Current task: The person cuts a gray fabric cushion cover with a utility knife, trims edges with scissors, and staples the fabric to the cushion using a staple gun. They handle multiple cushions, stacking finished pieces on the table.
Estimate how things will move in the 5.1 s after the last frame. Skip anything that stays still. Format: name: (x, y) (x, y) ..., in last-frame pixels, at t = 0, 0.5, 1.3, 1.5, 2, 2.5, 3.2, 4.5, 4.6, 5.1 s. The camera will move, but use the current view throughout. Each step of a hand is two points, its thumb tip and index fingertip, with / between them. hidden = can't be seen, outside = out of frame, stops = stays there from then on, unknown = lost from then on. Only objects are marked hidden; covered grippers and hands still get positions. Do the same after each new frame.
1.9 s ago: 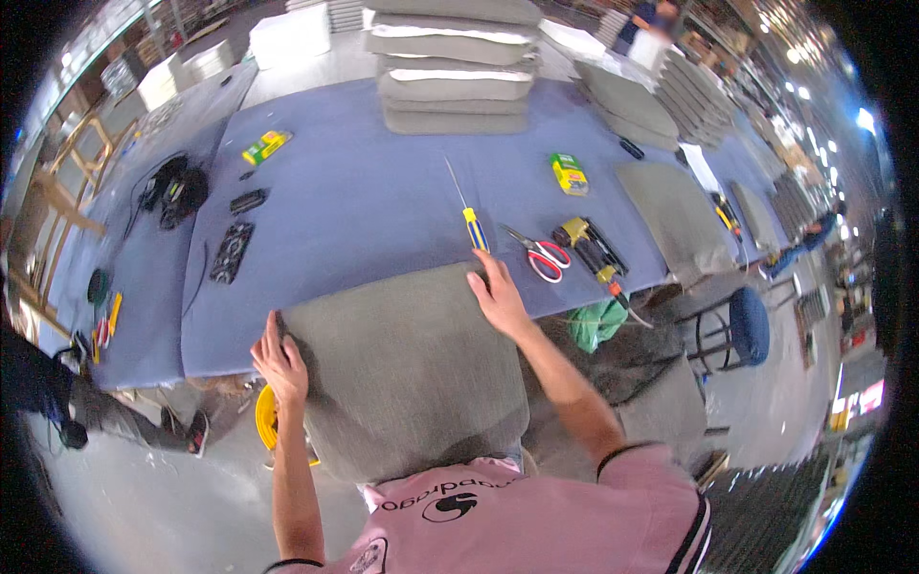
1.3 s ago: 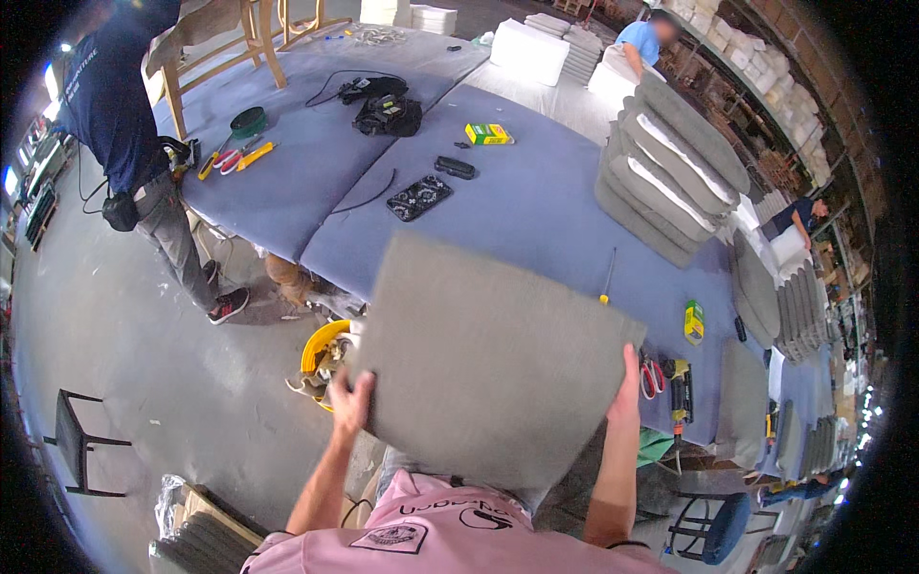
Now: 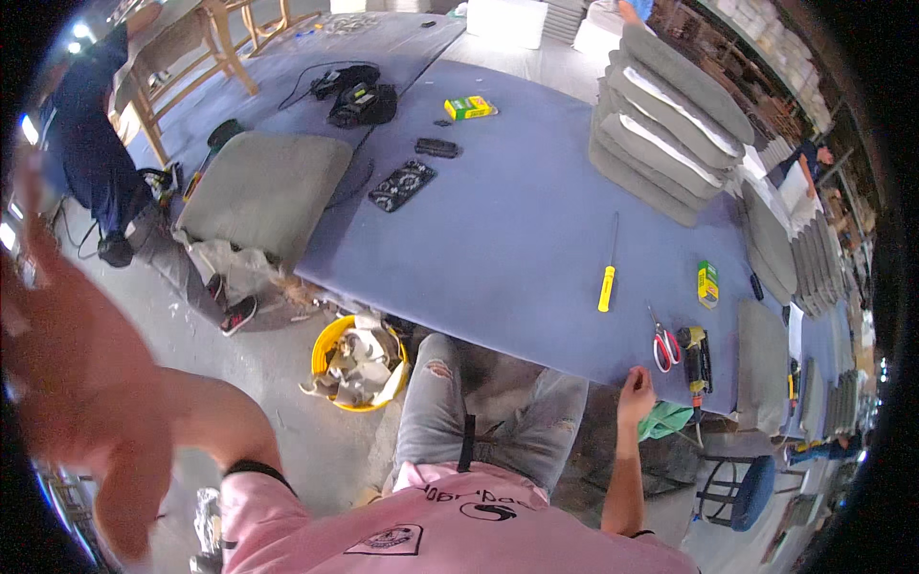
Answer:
gray fabric-covered cushion: (691, 80) (691, 80) (691, 80) (691, 80) (704, 47) hidden (527, 330) (483, 321) stops
yellow-handled screwdriver: (610, 270) (610, 270) (610, 270) (610, 270) (610, 270) (619, 268) (630, 265) (551, 375) (551, 371) (525, 403)
right hand: (636, 373)/(635, 371) (630, 361)/(631, 358) (632, 202)/(645, 172) (658, 112)/(661, 79) (691, 79)/(700, 51) (835, 146)/(834, 136) (626, 267)/(627, 258) (591, 411)/(575, 381) (595, 403)/(574, 379) (550, 431)/(544, 419)

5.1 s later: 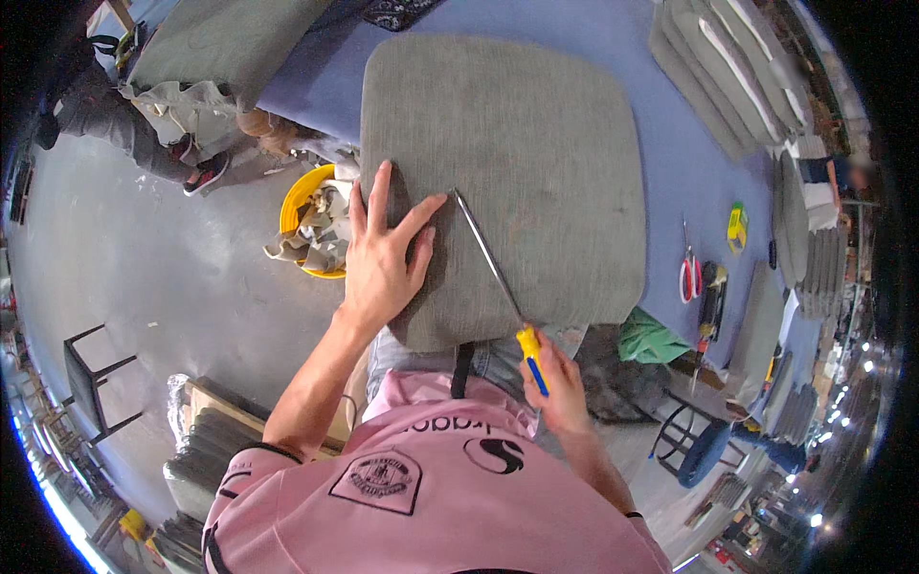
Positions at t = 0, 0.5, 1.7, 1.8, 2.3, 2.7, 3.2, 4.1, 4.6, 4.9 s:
gray fabric-covered cushion: (500, 187) (504, 189) (514, 191) (514, 185) (516, 181) (513, 178) (519, 180) (514, 187) (511, 184) (513, 177)
yellow-handled screwdriver: (514, 309) (534, 296) (613, 301) (619, 295) (633, 279) (550, 317) (573, 306) (593, 303) (595, 293) (567, 293)
left hand: (422, 233)/(438, 200) (431, 215)/(435, 186) (454, 208)/(467, 167) (514, 222)/(529, 185) (515, 228)/(527, 195) (516, 229)/(530, 197) (531, 195)/(519, 172) (526, 183)/(537, 166) (527, 188)/(536, 177) (530, 189)/(532, 159)
right hand: (540, 352)/(533, 333) (553, 341)/(559, 309) (629, 342)/(641, 309) (633, 336)/(642, 301) (660, 324)/(661, 285) (574, 354)/(571, 335) (583, 341)/(594, 337) (604, 338)/(619, 317) (607, 328)/(619, 309) (590, 309)/(565, 330)

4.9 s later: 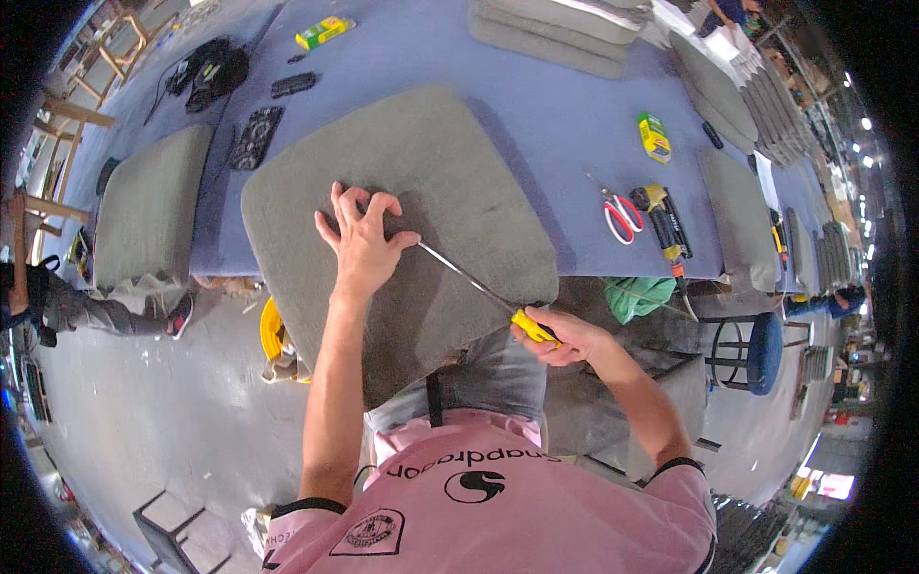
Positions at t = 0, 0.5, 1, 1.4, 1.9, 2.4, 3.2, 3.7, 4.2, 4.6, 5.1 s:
yellow-handled screwdriver: (503, 303) (497, 331) (519, 286) (517, 297) (522, 294) (519, 294) (530, 301) (531, 291) (524, 297) (525, 295) (531, 279)
left hand: (411, 236)/(395, 212) (294, 299)/(294, 288) (396, 276)/(391, 241) (401, 267)/(400, 235) (399, 268)/(402, 235) (399, 272)/(402, 240) (403, 281)/(424, 242) stops
right hand: (525, 306)/(514, 337) (534, 350)/(523, 338) (552, 309)/(543, 283) (551, 324)/(543, 298) (554, 324)/(545, 291) (551, 320)/(541, 298) (558, 309)/(540, 326) (560, 296)/(550, 322) (554, 304)/(540, 327) (555, 297)/(542, 328) (560, 296)/(561, 295)

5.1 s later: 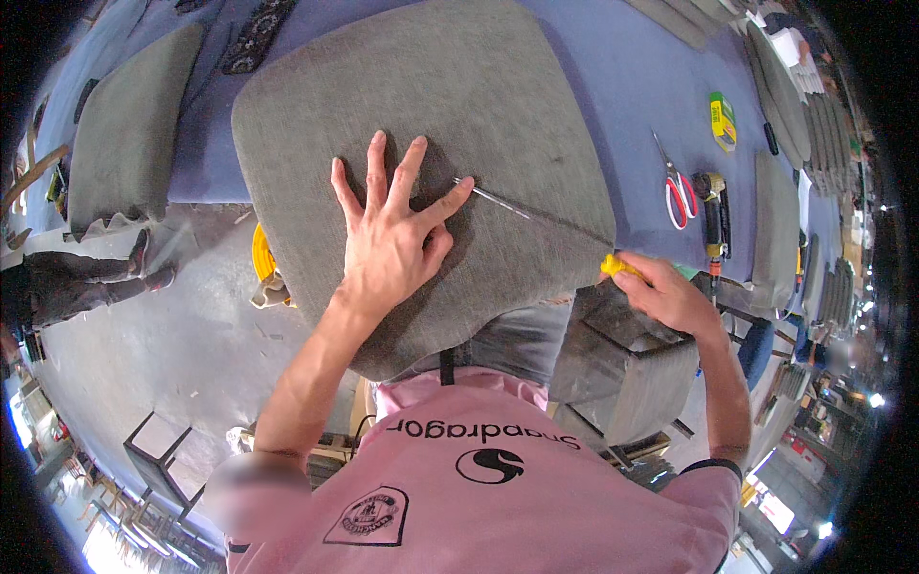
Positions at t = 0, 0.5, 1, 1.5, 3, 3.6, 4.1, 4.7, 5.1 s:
yellow-handled screwdriver: (583, 250) (566, 277) (546, 254) (594, 260) (571, 263) (565, 271) (567, 264) (595, 273) (578, 282)
left hand: (436, 231)/(472, 189) (433, 232)/(468, 194) (425, 222)/(447, 168) (431, 234)/(457, 188) outside (419, 224)/(427, 198) (452, 173)/(433, 131) (486, 185)/(478, 128) (492, 221)/(498, 180)
right hand: (613, 279)/(611, 274) (594, 304)/(578, 308) (559, 285)/(569, 258) (602, 314)/(605, 292) (605, 312)/(594, 276) (596, 289)/(567, 299) (587, 272)/(594, 317) (601, 303)/(595, 306) (591, 313)/(584, 322)

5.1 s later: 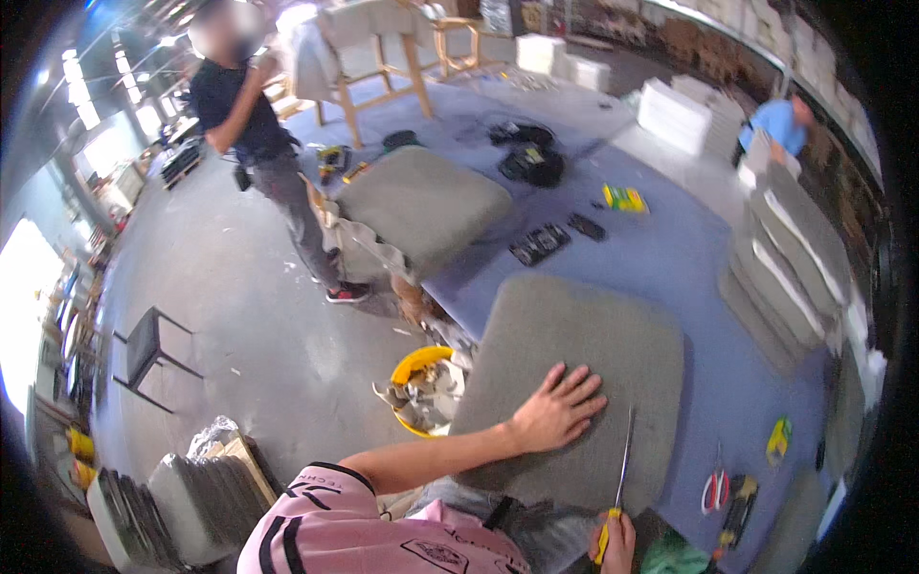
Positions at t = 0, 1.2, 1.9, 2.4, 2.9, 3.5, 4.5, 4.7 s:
gray fabric-covered cushion: (569, 390) (579, 399) (578, 394) (565, 376) (565, 392) (565, 392) (627, 370) (626, 390)
yellow-handled screwdriver: (620, 492) (691, 487) (649, 502) (661, 486) (650, 511) (723, 491) (686, 423) (686, 423)
left hand: (586, 425)/(603, 399) (615, 444)/(635, 425) (613, 444)/(636, 422) (641, 424)/(649, 399) (658, 435)/(661, 405) (466, 354)/(468, 333) (491, 428)/(489, 390) (489, 429)/(489, 392)
right hand: (620, 517)/(609, 525) (678, 533)/(692, 503) (619, 538)/(632, 523) (642, 522)/(648, 516) (655, 526)/(644, 543) (720, 488)/(725, 481) (731, 341)/(722, 320) (737, 354)/(731, 326)

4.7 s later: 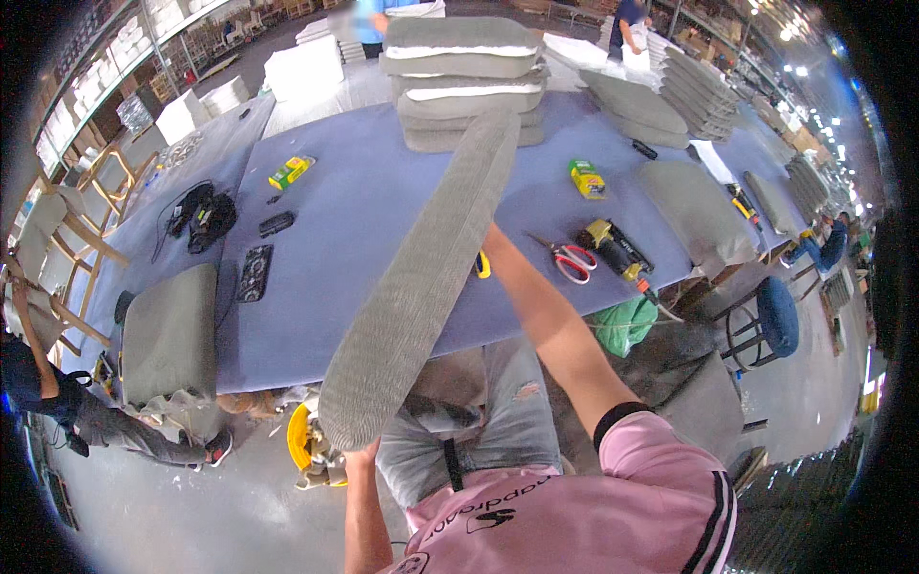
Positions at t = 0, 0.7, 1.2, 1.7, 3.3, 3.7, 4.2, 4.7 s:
gray fabric-covered cushion: (424, 280) (361, 309) (375, 322) (386, 330) (312, 249) (318, 240) (314, 255) (299, 261)
yellow and black staple gun: (616, 248) (616, 248) (616, 248) (616, 248) (616, 248) (616, 248) (591, 236) (483, 242)
left hand: (379, 410)/(348, 389) (312, 407)/(280, 391) (314, 432)/(333, 435) (341, 444)/(371, 462) (329, 149)/(324, 157) (337, 143)/(331, 153) (340, 156)/(332, 157) (320, 198)/(310, 166)
right hand: (480, 171)/(457, 161) (463, 296)/(472, 273) (506, 324)/(505, 340) (459, 392)/(453, 415) (319, 166)/(340, 196) (507, 211)/(505, 202) (588, 252)/(594, 231) (449, 272)/(455, 263)

